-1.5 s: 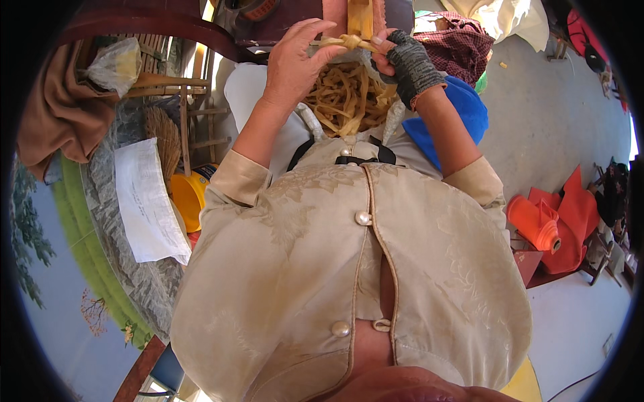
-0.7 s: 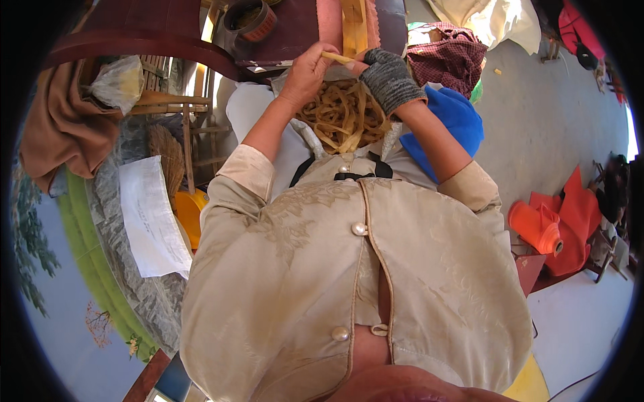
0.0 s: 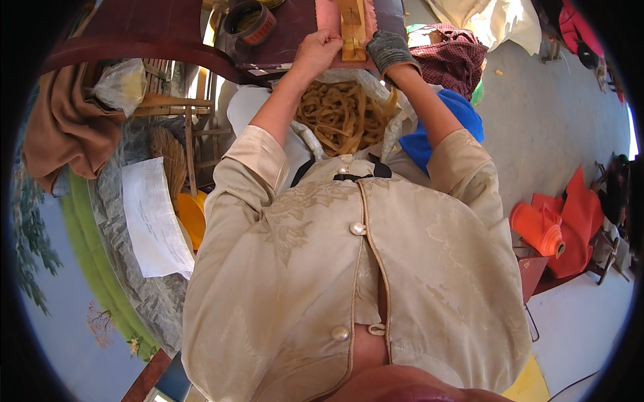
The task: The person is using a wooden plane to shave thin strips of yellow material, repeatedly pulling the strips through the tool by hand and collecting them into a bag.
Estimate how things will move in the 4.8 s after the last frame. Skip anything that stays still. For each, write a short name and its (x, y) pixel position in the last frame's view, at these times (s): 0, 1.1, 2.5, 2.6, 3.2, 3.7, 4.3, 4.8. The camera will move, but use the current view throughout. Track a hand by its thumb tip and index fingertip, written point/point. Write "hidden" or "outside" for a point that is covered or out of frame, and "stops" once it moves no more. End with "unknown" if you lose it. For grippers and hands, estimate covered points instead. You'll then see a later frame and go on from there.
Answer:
thin yellow strip: (354, 43) (332, 86) (345, 56) (345, 72) (332, 97) (346, 47) (359, 46) (320, 97)
left hand: (340, 42)/(338, 41) (320, 79)/(329, 67) (319, 68)/(307, 39) (341, 88)/(341, 58) (323, 95)/(329, 83) (335, 49)/(340, 44) (342, 49)/(336, 46) (339, 90)/(345, 86)
right hand: (360, 39)/(370, 36) (333, 82)/(332, 82) (366, 52)/(365, 58) (345, 66)/(351, 68) (334, 107)/(338, 106) (361, 54)/(370, 50) (366, 46)/(374, 43) (327, 108)/(328, 100)

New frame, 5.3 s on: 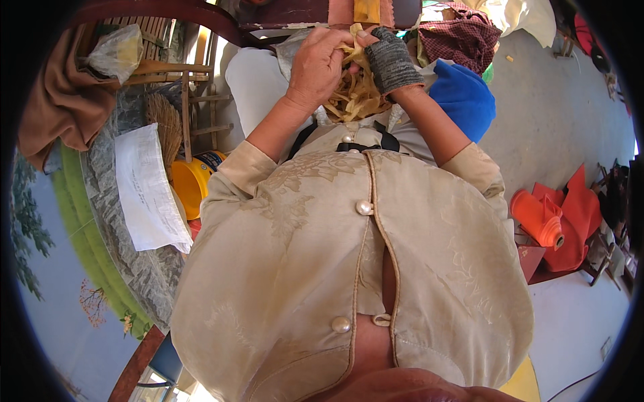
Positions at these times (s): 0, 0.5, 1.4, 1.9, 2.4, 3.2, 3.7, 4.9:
thin yellow strip: (353, 48) (346, 37) (373, 25) (358, 47) (340, 31) outside (336, 32) (347, 46)
left hand: (335, 48)/(351, 34) (347, 39)/(359, 36) (342, 24)/(342, 22) (344, 50)/(356, 35) (325, 28)/(327, 19) outside (357, 42)/(370, 51) (341, 38)/(351, 28)
right hand: (355, 40)/(352, 45) (352, 45)/(362, 33) (409, 5)/(397, 18) (355, 47)/(361, 59) (344, 40)/(356, 45) (372, 0)/(385, 0) (350, 40)/(356, 34) (350, 48)/(348, 44)

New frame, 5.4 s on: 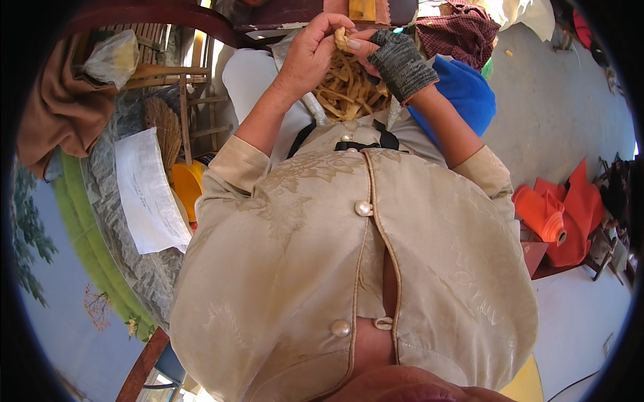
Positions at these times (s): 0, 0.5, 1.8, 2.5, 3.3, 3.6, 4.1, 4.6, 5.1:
thin yellow strip: (342, 39) (365, 30) outside (351, 15) (338, 49) (336, 36) (345, 35) (370, 29) (352, 44)
left hand: (338, 32)/(352, 28) (351, 28)/(352, 24) outside (352, 39)/(355, 47) (326, 38)/(342, 26) (332, 34)/(342, 29) (341, 31)/(345, 27) (345, 29)/(345, 25) (342, 48)/(349, 34)
right hand: (348, 46)/(347, 48) (380, 13)/(378, 23) (369, 5)/(382, 9) (362, 24)/(367, 18) (342, 38)/(337, 47) (343, 47)/(349, 41) (352, 33)/(352, 41) (410, 7)/(399, 19) (353, 42)/(362, 62)

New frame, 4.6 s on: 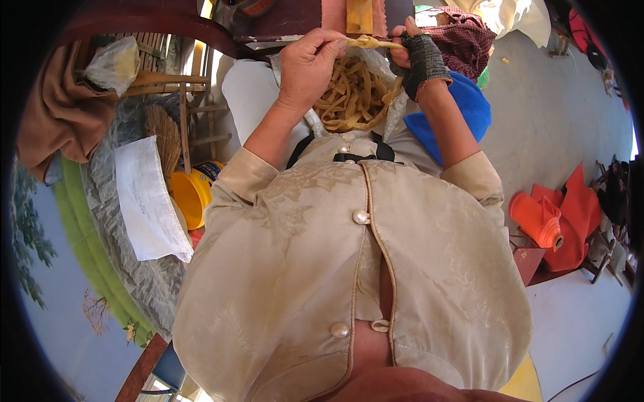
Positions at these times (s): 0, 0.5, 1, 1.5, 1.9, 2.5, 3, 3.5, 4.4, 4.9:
thin yellow strip: (367, 42) (349, 57) (346, 23) (359, 12) (338, 31) (348, 51) (345, 45) (347, 36) (353, 50) (343, 33)
left hand: (342, 43)/(343, 39) (340, 61)/(346, 47) (343, 26)/(347, 21) (344, 12)/(340, 13) (349, 50)/(361, 59) (340, 61)/(350, 54) (343, 45)/(349, 38) (342, 41)/(344, 37) (342, 57)/(349, 46) (335, 33)/(335, 26)
right hand: (407, 20)/(395, 31) (350, 56)/(359, 75) (363, 31)/(366, 29) (365, 15)/(373, 10) (346, 41)/(349, 32) (345, 46)/(348, 42) (347, 59)/(354, 45) (349, 41)/(351, 45) (351, 49)/(354, 63) (347, 42)/(358, 47)

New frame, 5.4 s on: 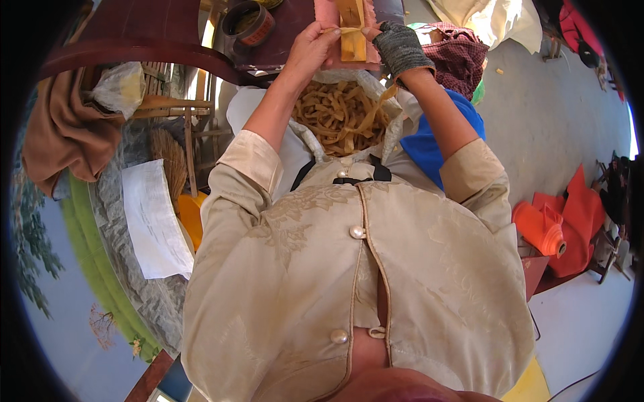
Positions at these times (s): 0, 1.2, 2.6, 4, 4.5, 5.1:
thin yellow strip: (350, 30) (336, 75) (361, 71) (349, 38) (357, 44) (320, 101)
left hand: (337, 31)/(339, 33) (337, 97)/(349, 93) (346, 71)/(348, 67) (334, 37)/(340, 37) (342, 43)/(339, 37) (325, 96)/(341, 89)
right hand: (360, 37)/(371, 34) (336, 86)/(340, 76) (383, 49)/(369, 60) (358, 46)/(372, 43) (366, 50)/(371, 43) (321, 122)/(320, 110)

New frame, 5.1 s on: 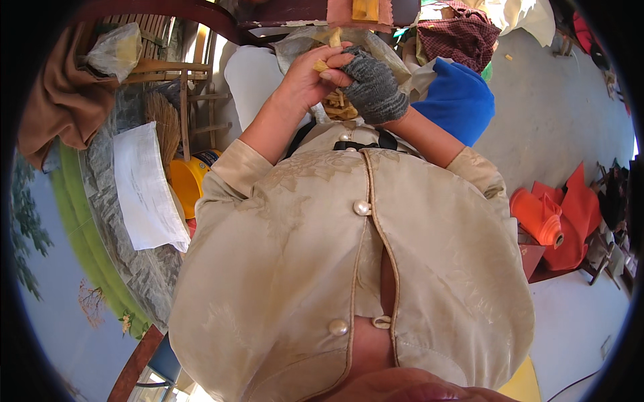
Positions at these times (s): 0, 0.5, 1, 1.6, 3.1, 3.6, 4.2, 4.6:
thin yellow strip: (328, 54) (345, 55) (342, 38) (354, 26) (338, 5) (335, 9) (361, 33) (340, 31)
left hand: (333, 50)/(350, 46) (332, 54)/(343, 46) (338, 38)/(345, 31) (353, 38)/(356, 32) (336, 27)/(346, 25) (342, 29)/(351, 32) (353, 32)/(359, 18) (342, 31)/(348, 28)
right hand: (328, 74)/(328, 62) (347, 57)/(342, 42) (346, 49)/(354, 41) (359, 32)/(358, 40) (344, 41)/(349, 35) (359, 41)/(363, 42) (368, 24)/(369, 32) (348, 40)/(356, 36)

